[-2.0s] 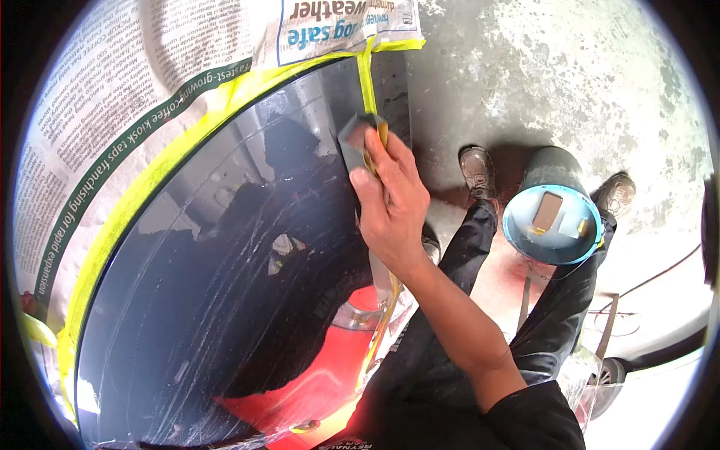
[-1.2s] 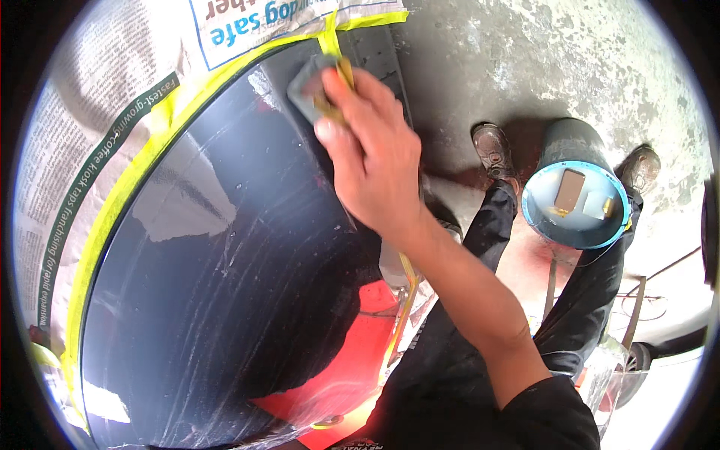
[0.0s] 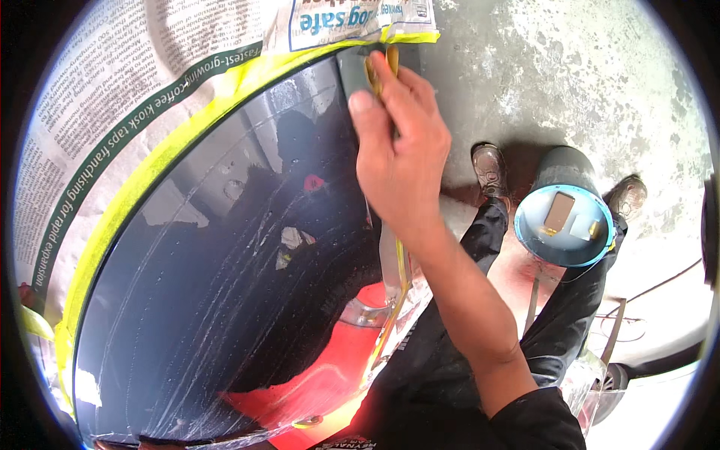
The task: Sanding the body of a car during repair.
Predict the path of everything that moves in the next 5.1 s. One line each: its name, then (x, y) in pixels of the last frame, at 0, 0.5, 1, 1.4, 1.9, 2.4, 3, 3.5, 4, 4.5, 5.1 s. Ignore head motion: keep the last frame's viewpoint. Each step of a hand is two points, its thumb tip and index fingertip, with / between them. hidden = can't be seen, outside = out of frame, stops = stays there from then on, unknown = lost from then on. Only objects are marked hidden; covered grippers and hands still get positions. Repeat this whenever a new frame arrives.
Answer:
gray sandpaper with yellow backing: (364, 72) (377, 137) (372, 80) (373, 106) (401, 86) (534, 210) (570, 228) (543, 229) (537, 234) (553, 233) (565, 213)
light wooden sanding block: hidden hidden hidden hidden hidden (525, 251) (561, 274) (549, 262) (540, 254) (574, 237) (571, 239)
right hand: (358, 101)/(373, 66) (371, 156)/(384, 120) (373, 112)/(385, 81) (370, 132)/(383, 97) (403, 104)/(409, 83) (536, 223)/(529, 208) (573, 241)/(569, 220) (539, 248)/(546, 226) (533, 272)/(548, 238) (544, 258)/(558, 224) (557, 196)/(563, 196)

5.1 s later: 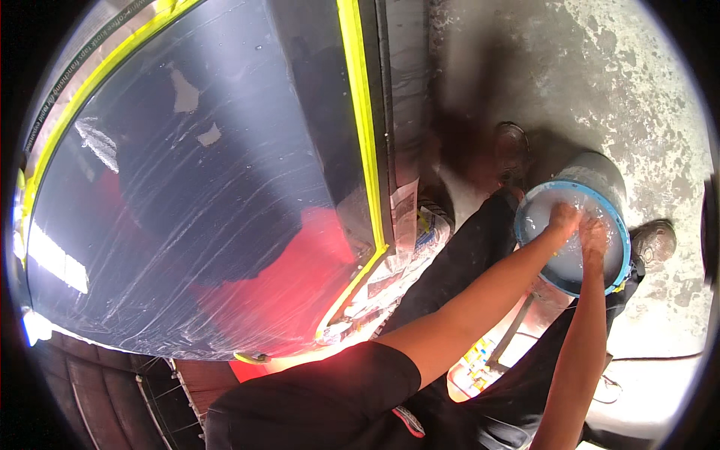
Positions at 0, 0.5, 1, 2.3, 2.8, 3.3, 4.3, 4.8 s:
gray sandpaper with yellow backing: (582, 231) (594, 225) (607, 269) (452, 227) (351, 254) (349, 189) (334, 135) (341, 162)
left hand: (579, 207)/(573, 210) outside unknown
right hand: (582, 217)/(588, 219) (594, 235)/(596, 238) (602, 278)/(601, 263) (429, 230)/(437, 215) (345, 255)/(364, 235) (333, 191)/(347, 164) (308, 148)/(322, 109) (317, 151)/(337, 115)

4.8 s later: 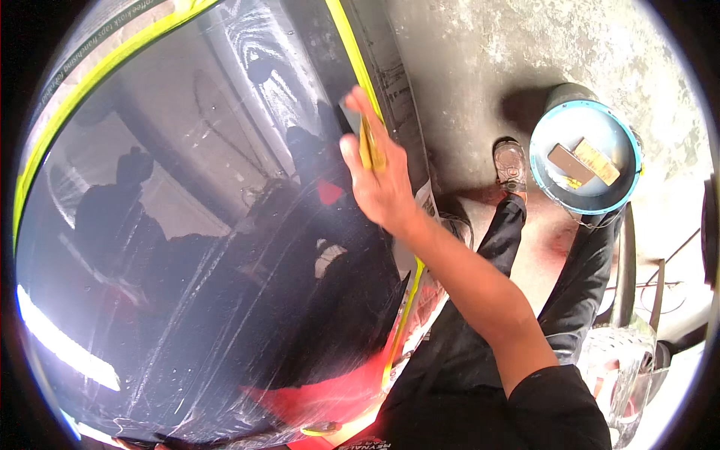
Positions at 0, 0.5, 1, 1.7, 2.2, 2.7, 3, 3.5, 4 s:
gray sandpaper with yellow backing: (364, 135) (345, 50) (332, 8) (400, 206) (401, 195) (378, 108) (386, 171) (314, 35) (326, 1)
left hand: (157, 440)/(124, 442) (157, 444)/(121, 439) (157, 442)/(120, 439) (156, 445)/(119, 437) (159, 431)/(124, 437) (145, 426)/(116, 427) (157, 443)/(121, 437) stops
right hand: (335, 130)/(345, 89) (320, 72)/(318, 49) (304, 41)/(311, 17) (373, 197)/(385, 161) (380, 197)/(391, 162) (351, 134)/(361, 103) (360, 159)/(371, 121) (288, 61)/(292, 20) (293, 22)/(308, 20)

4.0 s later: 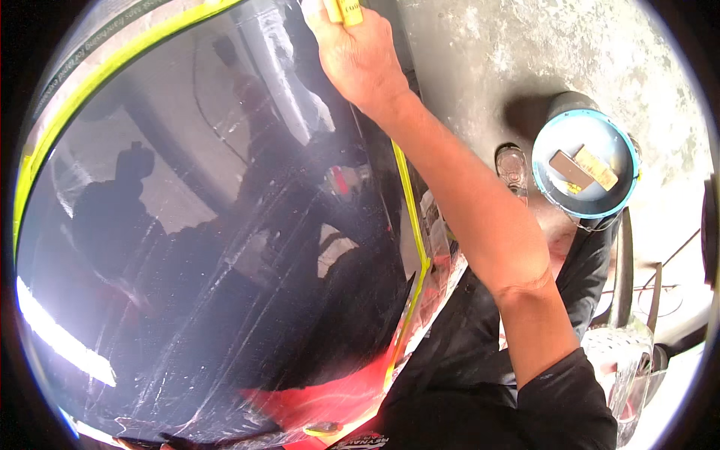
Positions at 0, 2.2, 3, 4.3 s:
gray sandpaper with yellow backing: (342, 10) (360, 92) (336, 68) (383, 184)
right hand: (310, 29)/(323, 27) (332, 106)/(330, 69) (291, 78)/(296, 40) (354, 164)/(365, 125)

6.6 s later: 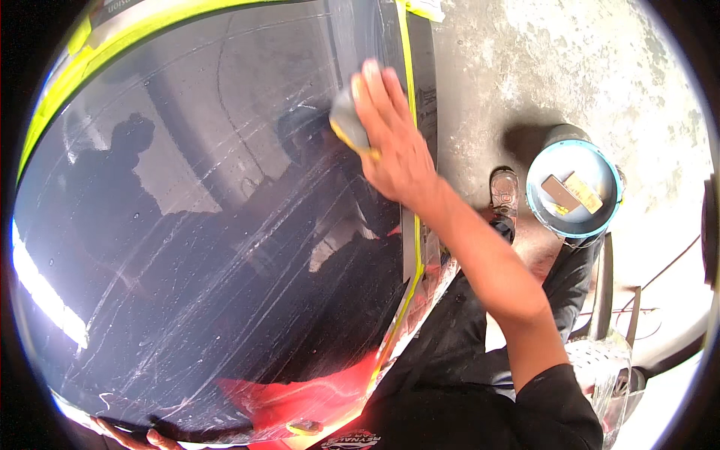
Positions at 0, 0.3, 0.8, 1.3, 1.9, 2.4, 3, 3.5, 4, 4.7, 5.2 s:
gray sandpaper with yellow backing: (351, 118) (341, 122) (325, 55) (321, 79) (341, 31) (289, 35) (320, 50) (337, 47) (361, 205) (349, 178) (358, 121)
right hand: (365, 136)/(362, 84) (350, 139)/(341, 90) (335, 91)/(332, 28) (331, 110)/(325, 47) (340, 68)/(345, 14) (288, 56)/(304, 5) (324, 62)/(338, 17) (341, 65)/(333, 12) (377, 204)/(372, 162) (341, 174)/(359, 126) (361, 130)/(372, 81)

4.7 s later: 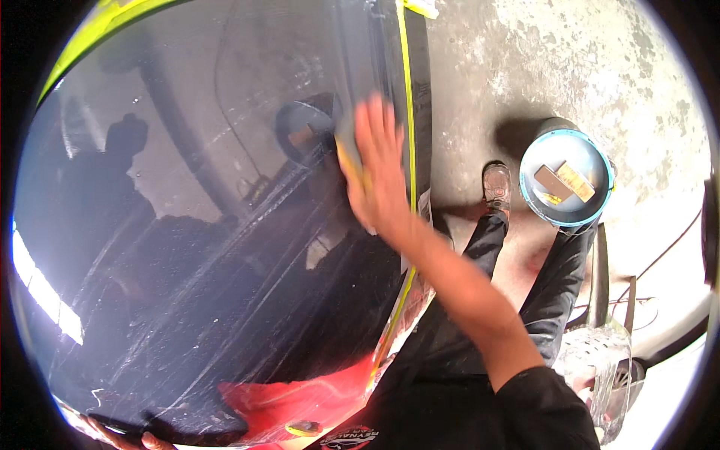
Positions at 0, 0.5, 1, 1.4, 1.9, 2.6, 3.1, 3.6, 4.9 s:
gray sandpaper with yellow backing: (352, 157) (361, 105) (491, 155) (597, 202) (670, 286) (427, 449) outside (479, 414) (506, 375)
right hand: (345, 154)/(363, 107) (363, 114)/(376, 66) (482, 161)/(489, 127) (591, 217)/(591, 199) (660, 297)/(664, 247) outside/(410, 429) outside/(469, 438) (465, 419)/(480, 408) (495, 382)/(511, 371)

